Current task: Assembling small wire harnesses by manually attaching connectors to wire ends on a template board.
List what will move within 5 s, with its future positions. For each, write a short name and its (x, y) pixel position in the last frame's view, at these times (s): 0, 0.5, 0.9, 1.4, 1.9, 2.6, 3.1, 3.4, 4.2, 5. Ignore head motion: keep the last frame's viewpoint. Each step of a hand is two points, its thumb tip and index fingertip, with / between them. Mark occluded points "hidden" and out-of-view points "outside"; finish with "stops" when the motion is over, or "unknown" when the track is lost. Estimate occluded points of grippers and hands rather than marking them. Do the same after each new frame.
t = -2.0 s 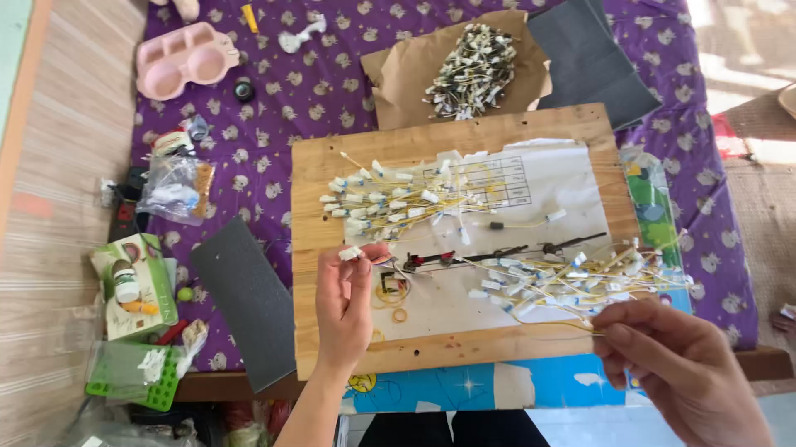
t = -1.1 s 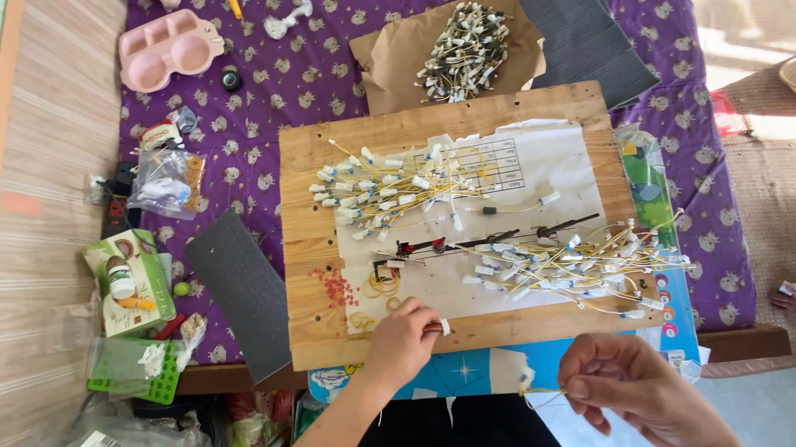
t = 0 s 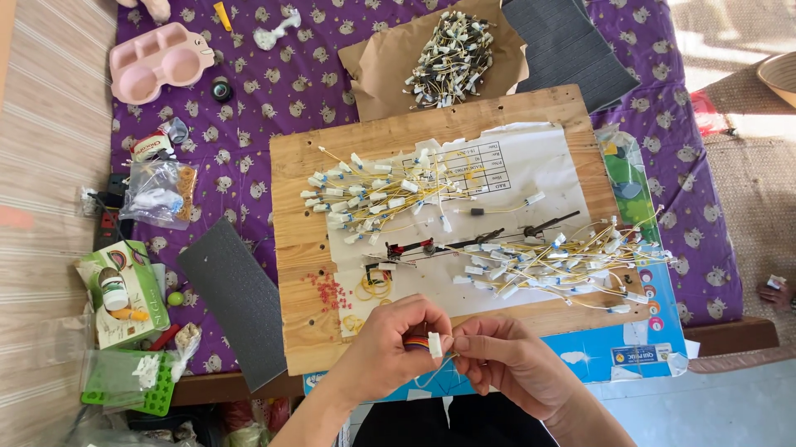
white connector with multicolored wires: (427, 344) (428, 335) (438, 338) (429, 361) (439, 379) (457, 361) (367, 301) (334, 304) (316, 305) (464, 330)
yellow wire harness with white plugs: (444, 364) (452, 351) (454, 343) (432, 333) (434, 332) (430, 324) (523, 267) hidden hidden hidden
yellow wire harness with white plugs: hidden hidden hidden hidden hidden hidden hidden (449, 213) (436, 203) (474, 244)
left hand: (449, 347)/(446, 345) (453, 343)/(454, 341) (441, 343)/(462, 325) (437, 354)/(458, 350) (438, 358)/(466, 342) (458, 361)/(466, 343) (388, 314)/(387, 303) (352, 303)/(349, 315) (323, 310)/(319, 309) (461, 331)/(458, 323)
right hand: (454, 341)/(446, 349) (451, 342)/(460, 341) (453, 336)/(457, 339) (462, 349)/(448, 358) (467, 349)/(461, 360) (469, 358)/(455, 362) (537, 265)/(541, 252) (464, 201)/(457, 210) (438, 178)/(443, 188) (514, 250)/(512, 234)

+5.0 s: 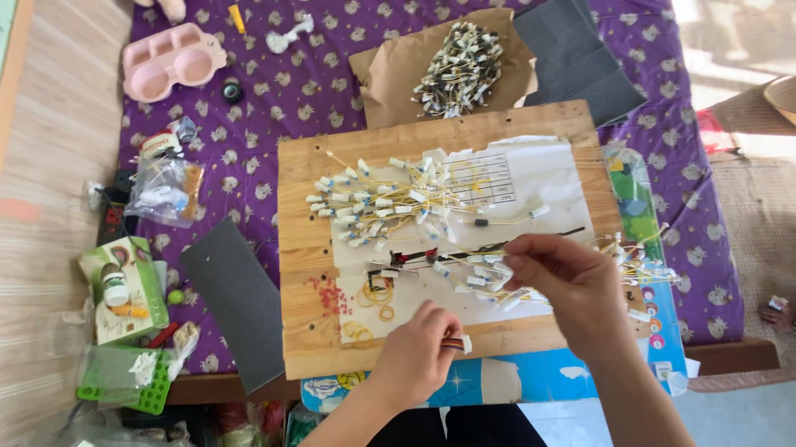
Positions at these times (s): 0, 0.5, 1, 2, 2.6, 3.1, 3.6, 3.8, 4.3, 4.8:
white connector with multicolored wires: (460, 343) (459, 341) (453, 296) (463, 361) (473, 326) (379, 296) (301, 296) (303, 295) (321, 267) (303, 252)
yellow wire harness with white plugs: (473, 258) (478, 297) (482, 303) (420, 279) (427, 280) (510, 274) hidden hidden hidden hidden
yellow wire harness with white plugs: hidden hidden hidden hidden hidden hidden hidden (432, 176) (433, 182) (451, 170)
left hand: (457, 343)/(454, 336) (459, 306)/(474, 311) (479, 299)/(486, 295) (485, 329)/(496, 324) (473, 330)/(480, 305) (402, 310)/(399, 288) (322, 295)/(325, 299) (314, 297)/(313, 296) (325, 271)/(322, 270) (316, 262)/(315, 262)
right hand: (512, 266)/(511, 250) (487, 304)/(473, 313) (496, 293)/(482, 282) (490, 321)/(480, 328) (482, 322)/(481, 334) (527, 267)/(537, 260) (430, 164)/(435, 161) (451, 169)/(445, 183) (445, 189)/(443, 188) (471, 154)/(477, 144)

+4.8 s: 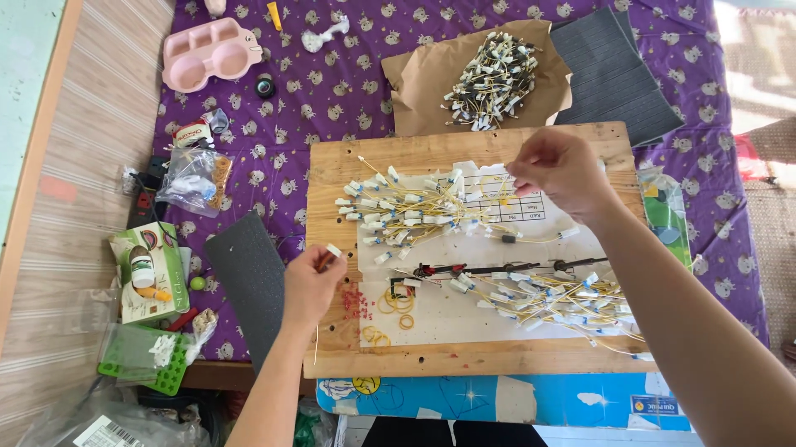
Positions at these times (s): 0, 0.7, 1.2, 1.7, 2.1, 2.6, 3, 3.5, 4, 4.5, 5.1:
white connector with multicolored wires: (331, 253) (490, 345) (502, 370) (493, 377) (455, 360) (474, 335) (425, 312) (424, 313) (419, 329) (435, 311) (443, 332)
yellow wire harness with white plugs: (488, 185) (509, 290) (495, 306) (487, 310) (472, 323) (483, 328) (471, 347) (555, 315) hidden hidden hidden
yellow wire harness with white plugs: hidden hidden hidden hidden hidden hidden hidden (443, 286) (444, 289) (448, 338) (454, 365)
left hand: (343, 263)/(341, 264) (495, 315)/(492, 302) (482, 325)/(490, 323) (482, 337)/(489, 334) (497, 388)/(490, 321) (477, 337)/(487, 313) (447, 330)/(451, 314) (429, 326)/(418, 318) (428, 338)/(433, 332) (433, 316)/(443, 305) (428, 328)/(442, 328)
right hand: (509, 170)/(516, 161) (531, 295)/(529, 278) (508, 323)/(519, 290) (504, 332)/(512, 307) (502, 332)/(513, 315) (488, 333)/(496, 328) (518, 357)/(518, 340) (598, 297)/(600, 283) (456, 295)/(455, 288) (464, 304)/(459, 297) (479, 348)/(474, 346)

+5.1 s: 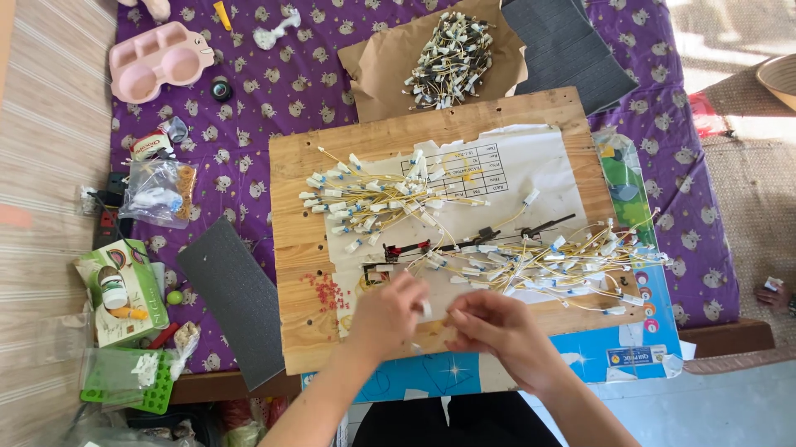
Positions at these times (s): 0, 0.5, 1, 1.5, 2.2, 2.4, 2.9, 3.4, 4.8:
white connector with multicolored wires: (423, 308) (455, 361) (436, 343) (427, 347) (444, 384) (446, 385) (428, 381) (457, 343) (418, 323)
yellow wire harness with white plugs: (435, 338) (470, 408) (457, 351) (459, 342) (433, 328) (435, 333) (464, 337) (467, 340) hidden
yellow wire harness with white plugs: hidden (416, 287) (416, 287) (416, 287) (416, 287) (416, 287) (416, 287) (416, 287) (418, 267)
left hand: (408, 307)/(422, 304) (439, 337)/(441, 341) (461, 339)/(459, 344) (462, 338)/(464, 338) (461, 348)/(461, 347) (464, 346)/(463, 347) (464, 342)/(466, 336) (461, 346)/(477, 322) (414, 324)/(419, 316)
right hand: (455, 316)/(451, 315) (498, 378)/(495, 376) (465, 340)/(458, 348) (464, 337)/(459, 345) (476, 341)/(465, 353) (474, 342)/(464, 357) (469, 337)/(452, 347) (478, 338)/(469, 346) (431, 258)/(434, 251)

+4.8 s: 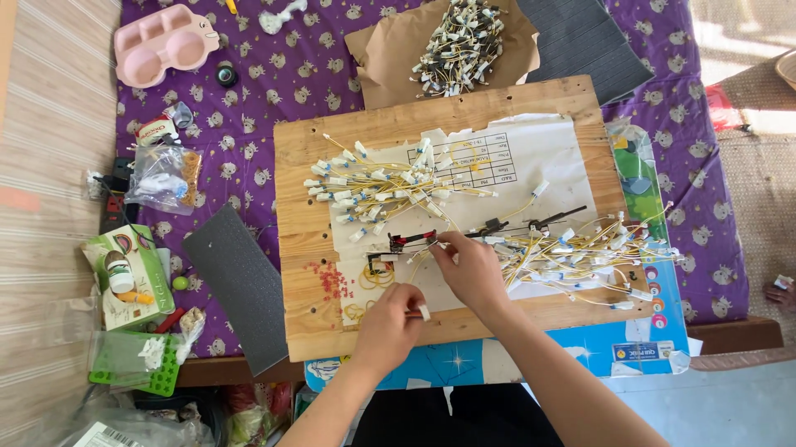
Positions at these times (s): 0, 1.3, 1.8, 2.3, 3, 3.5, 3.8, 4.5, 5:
white connector with multicolored wires: (419, 313) (413, 350) (424, 359) (434, 338) (445, 313) (450, 316) (416, 315) (437, 339) (388, 306)
yellow wire harness with white plugs: (420, 257) (445, 311) (449, 311) (449, 308) (459, 306) (462, 314) (527, 274) hidden hidden
yellow wire harness with white plugs: hidden hidden hidden (426, 250) (426, 250) (426, 250) (426, 250) (414, 251) (447, 259)
left hand: (415, 314)/(420, 306) (437, 319)/(445, 317) (441, 318)/(445, 308) (437, 321)/(453, 281) (443, 318)/(454, 296) (453, 321)/(457, 306) (421, 323)/(422, 314) (432, 322)/(431, 326) (412, 308)/(411, 310)
right hand: (434, 248)/(437, 240) (454, 310)/(446, 317) (453, 307)/(454, 323) (466, 301)/(458, 309) (466, 305)/(454, 310) (468, 313)/(461, 317) (561, 247)/(553, 257) (433, 263)/(414, 259) (446, 257)/(436, 254)

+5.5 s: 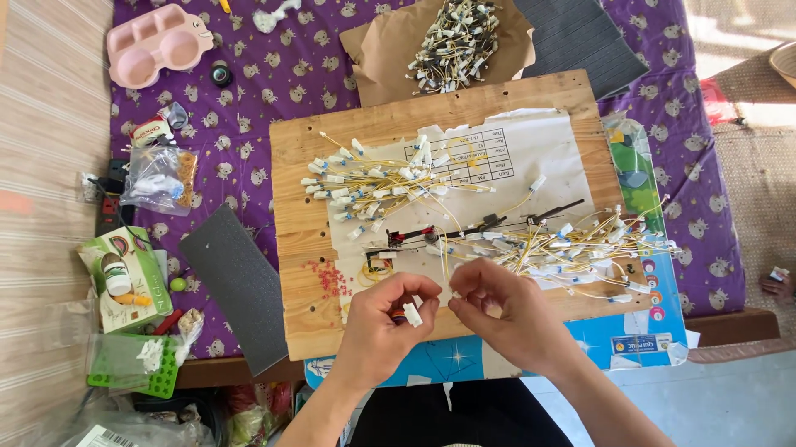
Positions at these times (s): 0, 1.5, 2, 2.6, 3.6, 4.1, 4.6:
white connector with multicolored wires: (408, 314) (438, 358) (442, 353) (418, 315) (333, 311) hidden hidden
yellow wire harness with white plugs: (446, 268) (468, 316) (470, 315) (448, 307) (520, 268) hidden hidden
yellow wire harness with white plugs: (445, 211) (445, 211) (445, 211) (445, 211) (445, 211) (431, 204) (418, 159)
left hand: (434, 307)/(439, 297) (450, 314)/(464, 309) (451, 314)/(468, 302) (462, 369)/(466, 275) (388, 306)/(391, 300) unknown
right hand: (455, 304)/(455, 295) (481, 307)/(471, 316) (480, 309)/(469, 322) (475, 307)/(465, 316) (543, 249)/(545, 247) (454, 229)/(460, 236) (479, 160)/(479, 153)

